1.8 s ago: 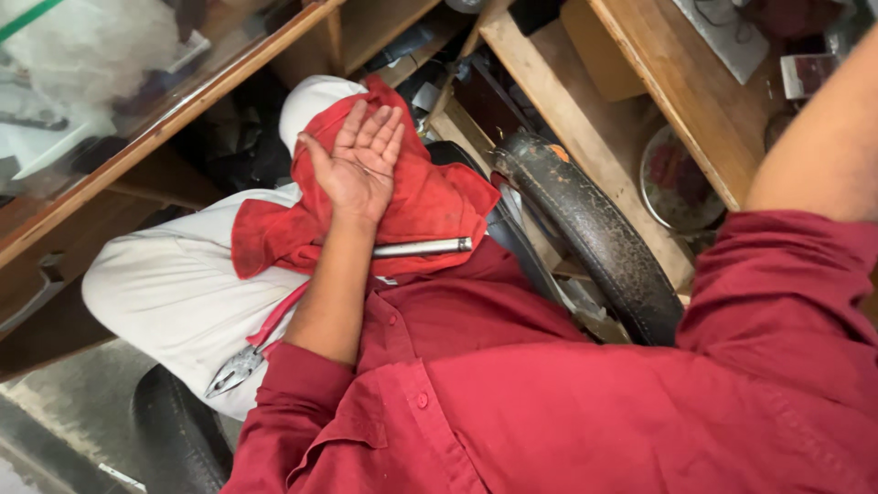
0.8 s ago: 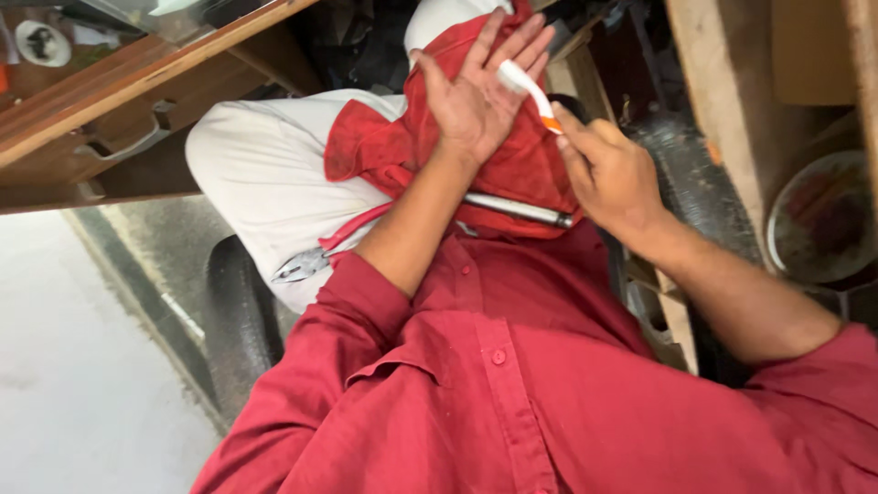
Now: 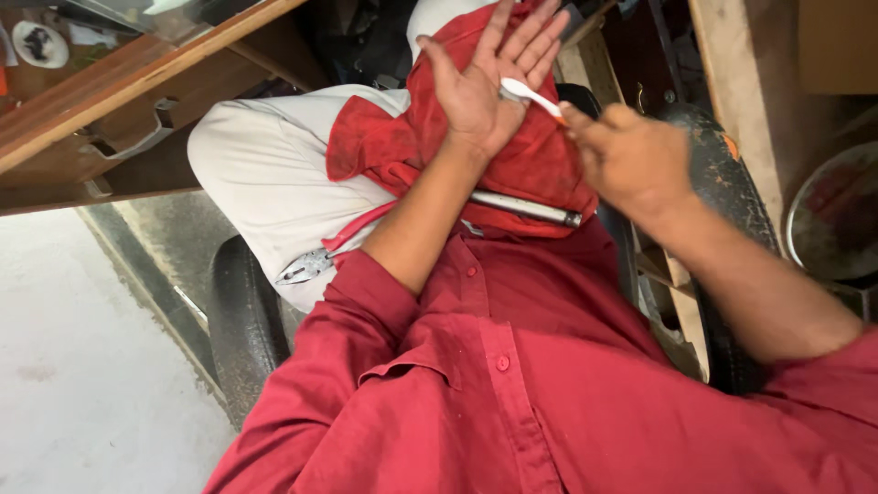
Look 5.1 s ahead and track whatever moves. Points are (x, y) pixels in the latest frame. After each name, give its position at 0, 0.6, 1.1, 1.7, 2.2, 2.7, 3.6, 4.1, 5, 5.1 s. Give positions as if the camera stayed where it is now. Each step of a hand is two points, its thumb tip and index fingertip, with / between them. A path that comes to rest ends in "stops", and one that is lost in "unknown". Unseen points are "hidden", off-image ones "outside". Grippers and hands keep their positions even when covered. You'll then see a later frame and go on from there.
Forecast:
white and orange toothbrush: (553, 110) (543, 140) (566, 68) (498, 87) (562, 124) (565, 112) (557, 105) (557, 124) (497, 83) (520, 63)
tiny metal washer: hidden hidden (503, 100) hidden hidden hidden hidden (496, 97) (487, 91) (486, 91)
left hand: (409, 34)/outside (403, 37)/outside (408, 32)/outside (411, 34)/outside (409, 40)/outside (403, 40)/outside (399, 38)/outside (394, 45)/outside (394, 41)/outside (385, 36)/outside
right hand: (574, 144)/(561, 120) (568, 169)/(551, 142) (549, 106)/(559, 92) (507, 101)/(513, 89) (563, 138)/(572, 139) (558, 131)/(577, 123) (557, 118)/(569, 109) (564, 135)/(575, 122) (512, 107)/(523, 90) (527, 89)/(536, 83)

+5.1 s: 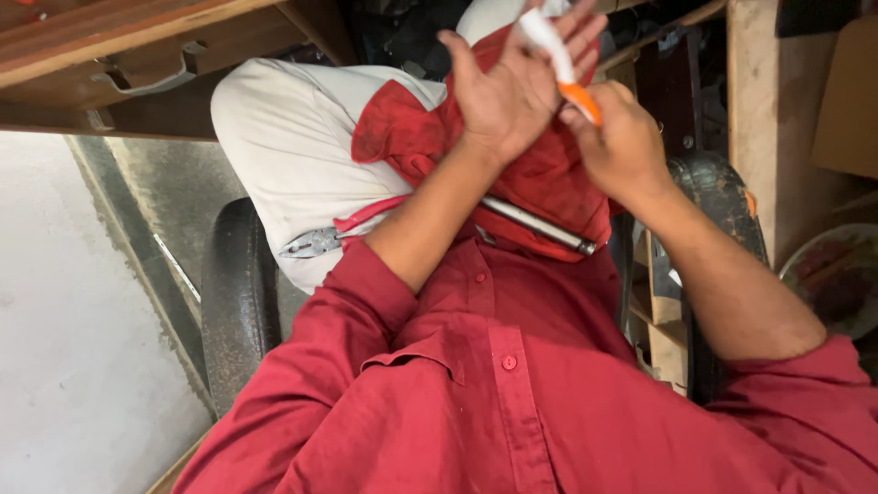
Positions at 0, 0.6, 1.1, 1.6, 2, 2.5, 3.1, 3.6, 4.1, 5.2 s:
white and orange toothbrush: (567, 82) (720, 77) (827, 240) (813, 270) (747, 153) (624, 125) (599, 175) (604, 178) (607, 191) (562, 190)
tiny metal washer: (528, 102) hidden hidden (664, 265) (592, 202) (535, 152) (524, 152) hidden hidden hidden
left hand: (442, 24)/outside (637, 168)/(654, 139) (617, 219)/(651, 224) (616, 233)/(637, 236) (571, 218)/(643, 182) (424, 76)/(565, 23) (401, 84)/(533, 4) (404, 86)/(530, 4) (404, 72)/outside (458, 88)/(598, 48)
right hand: (567, 110)/(577, 105) (677, 151)/(664, 154) (676, 253)/(671, 223) (660, 271)/(662, 246) (645, 204)/(642, 196) (598, 158)/(607, 137) (596, 175)/(606, 156) (602, 179)/(615, 164) (610, 194)/(620, 178) (564, 191)/(571, 180)

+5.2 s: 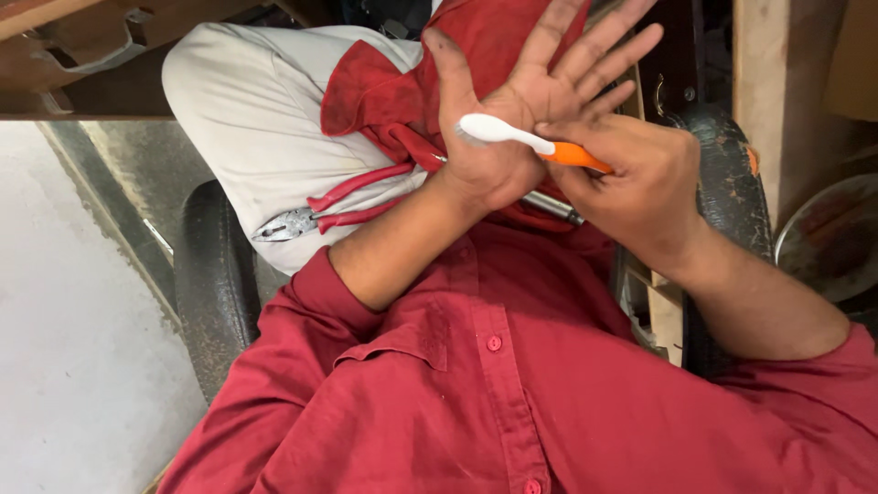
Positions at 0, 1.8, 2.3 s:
left hand: (425, 36)/outside (573, 19)/(589, 28) (480, 72)/(499, 63)
right hand: (551, 149)/(558, 136) (736, 17)/outside (513, 82)/(518, 40)

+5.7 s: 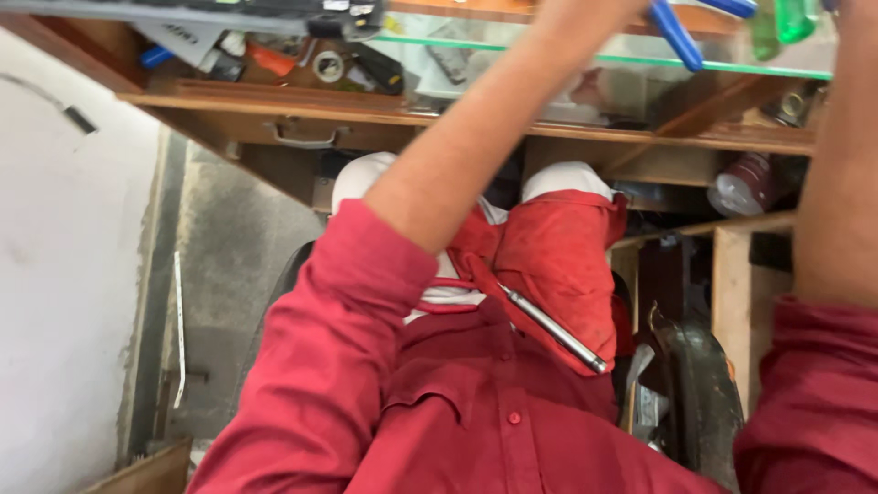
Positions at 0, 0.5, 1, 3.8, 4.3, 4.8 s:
metal laptop hinge with long arm: hidden hidden (739, 111) (546, 230) stops

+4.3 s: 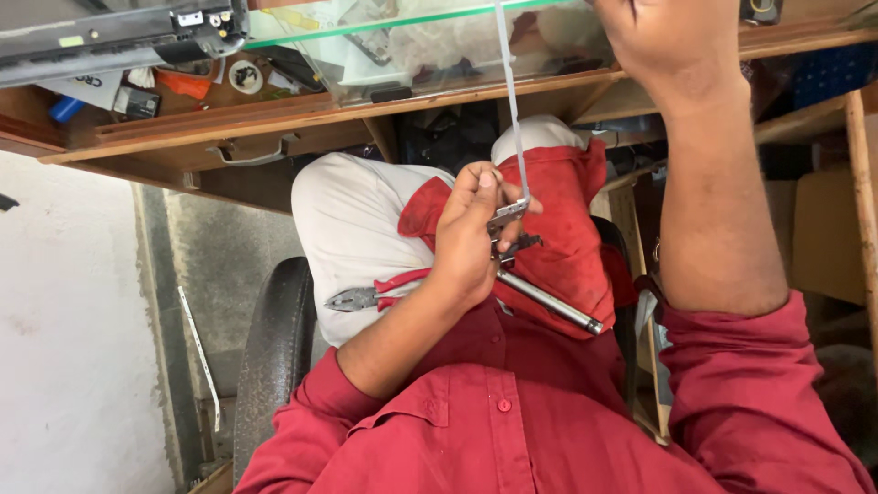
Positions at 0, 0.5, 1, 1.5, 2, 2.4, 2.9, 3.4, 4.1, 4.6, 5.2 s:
tiny metal washer: hidden hidden hidden (595, 214) (600, 208) (603, 204) (554, 276) (594, 280) (586, 262) (571, 247) (558, 248)
metal laptop hinge with long arm: (519, 206) (517, 202) (551, 214) (588, 252) (579, 255) (573, 244) (557, 223) (553, 215) (552, 217) (563, 211) (567, 204)
left hand: (485, 174)/(500, 181) (484, 168)/(501, 177) (519, 165)/(537, 176) (579, 206)/(579, 226) (573, 216)/(576, 233) (560, 202)/(584, 207) (515, 163)/(590, 200) (519, 158)/(583, 192) (527, 161)/(581, 193) (520, 164)/(588, 192) (493, 152)/(593, 180)

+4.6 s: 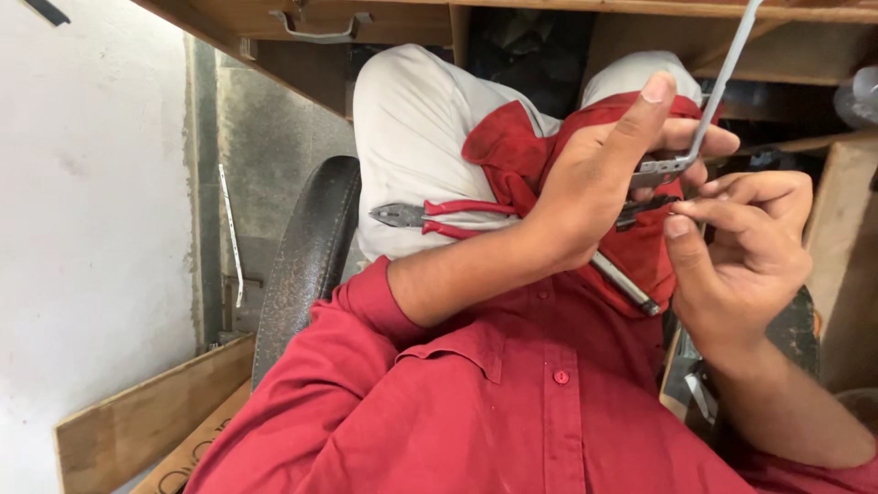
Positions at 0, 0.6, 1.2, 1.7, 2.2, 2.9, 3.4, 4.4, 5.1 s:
tiny metal washer: (672, 210) (654, 207) (636, 205) hidden hidden hidden hidden (653, 205) (651, 204)
metal laptop hinge with long arm: (675, 165) (686, 157) (680, 161) (712, 151) (719, 154) (704, 152) (712, 155) (709, 172) (710, 173)
left hand: (646, 92)/(712, 148) (616, 70)/(726, 134) (600, 79)/(730, 132) (656, 80)/(759, 134) (656, 69)/(759, 141) (654, 75)/(749, 137) (668, 74)/(756, 140) (653, 69)/(756, 141) (671, 69)/(761, 148)
right hand: (666, 216)/(682, 210) (680, 192)/(695, 192) (635, 211)/(653, 209) (663, 200)/(676, 191) (668, 207)/(682, 198) (661, 205)/(670, 187) (655, 206)/(666, 188) (643, 214)/(667, 199) (642, 216)/(671, 200)

